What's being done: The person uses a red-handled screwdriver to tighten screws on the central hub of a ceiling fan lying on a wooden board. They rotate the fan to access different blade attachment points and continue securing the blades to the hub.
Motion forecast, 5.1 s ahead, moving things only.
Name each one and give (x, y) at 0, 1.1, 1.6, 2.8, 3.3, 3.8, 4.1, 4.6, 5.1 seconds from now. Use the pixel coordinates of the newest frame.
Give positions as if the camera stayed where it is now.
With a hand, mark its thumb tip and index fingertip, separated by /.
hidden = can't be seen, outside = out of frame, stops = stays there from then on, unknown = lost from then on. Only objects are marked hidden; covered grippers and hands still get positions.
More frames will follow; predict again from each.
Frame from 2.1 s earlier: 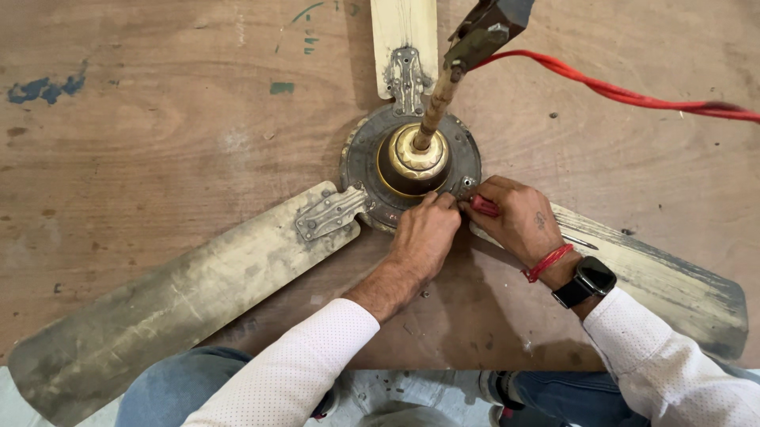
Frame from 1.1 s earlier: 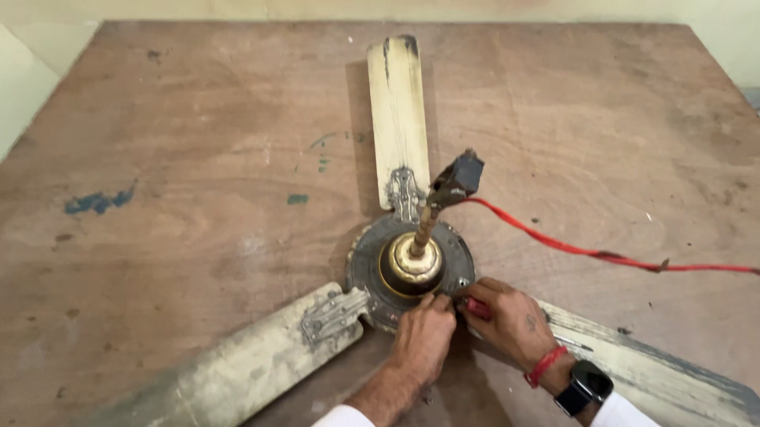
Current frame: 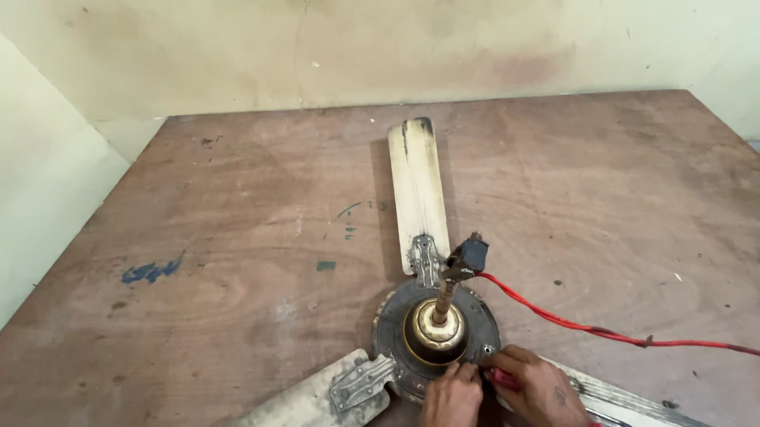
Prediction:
red-handled screwdriver: (503, 380) (497, 364) (500, 367) (499, 366) (509, 353) (529, 338) (521, 344) stops
left hand: (469, 382)/(473, 369) (455, 388)/(465, 373) (458, 386)/(466, 376) (460, 380)/(467, 369) (454, 389)/(465, 370) (455, 385)/(464, 371) (462, 378)/(467, 368) (455, 382)/(464, 368) (456, 392)/(466, 371)
right hand: (491, 381)/(477, 356) (489, 371)/(481, 352) (482, 366)/(488, 356) (486, 369)/(483, 351) (483, 352)/(493, 344) (530, 333)/(525, 308) (524, 340)/(531, 312) (515, 342)/(522, 317) (517, 344)/(525, 313)

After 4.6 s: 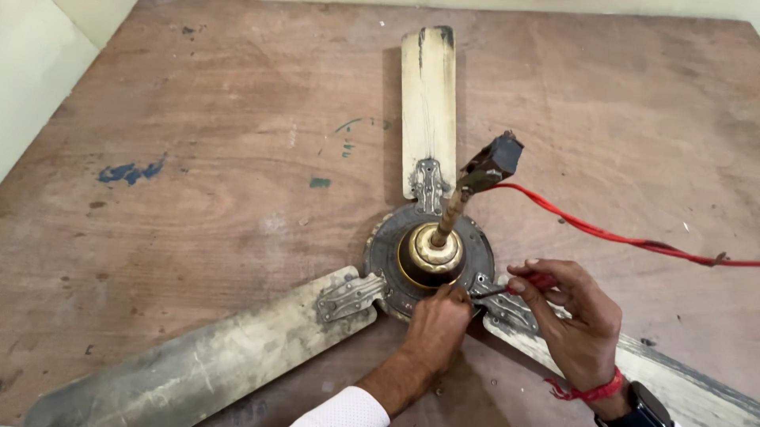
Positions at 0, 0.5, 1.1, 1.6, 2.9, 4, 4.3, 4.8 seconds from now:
red-handled screwdriver: (522, 285) (523, 286) (518, 292) (521, 290) (501, 301) (515, 300) (517, 294) (509, 289)
right hand: (520, 287)/(532, 260) (523, 289)/(537, 257) (522, 291)/(534, 265) (520, 291)/(538, 251) (496, 303)/(503, 289) (513, 302)/(530, 276) (514, 296)/(548, 260) (517, 295)/(528, 257)

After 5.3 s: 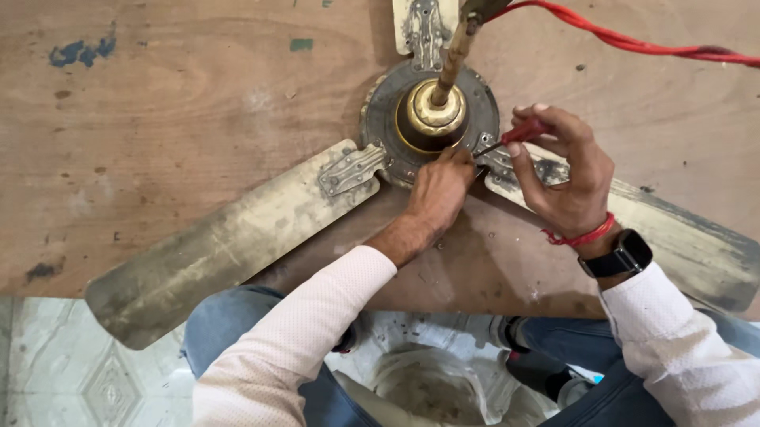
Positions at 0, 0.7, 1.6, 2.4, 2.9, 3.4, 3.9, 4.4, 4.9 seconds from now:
left hand: (462, 180)/(465, 177) (456, 177)/(463, 159) (446, 185)/(459, 162) (445, 187)/(459, 168) stops
right hand: (515, 144)/(542, 107) (515, 137)/(538, 99) (522, 130)/(544, 95) (527, 123)/(555, 93) (525, 125)/(551, 97) (525, 127)/(550, 97) (522, 128)/(547, 106) (522, 127)/(548, 112) (524, 127)/(547, 114)

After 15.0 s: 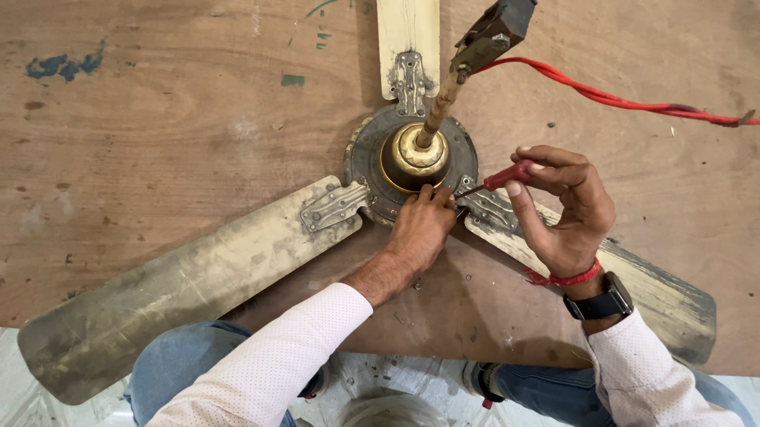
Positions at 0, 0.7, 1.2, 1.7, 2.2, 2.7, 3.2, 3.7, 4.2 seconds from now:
right hand: (513, 183)/(538, 172) (517, 178)/(534, 171) (517, 179)/(536, 172) (517, 180)/(529, 170) (507, 186)/(523, 173) (507, 185)/(520, 173) (507, 184)/(520, 170) stops

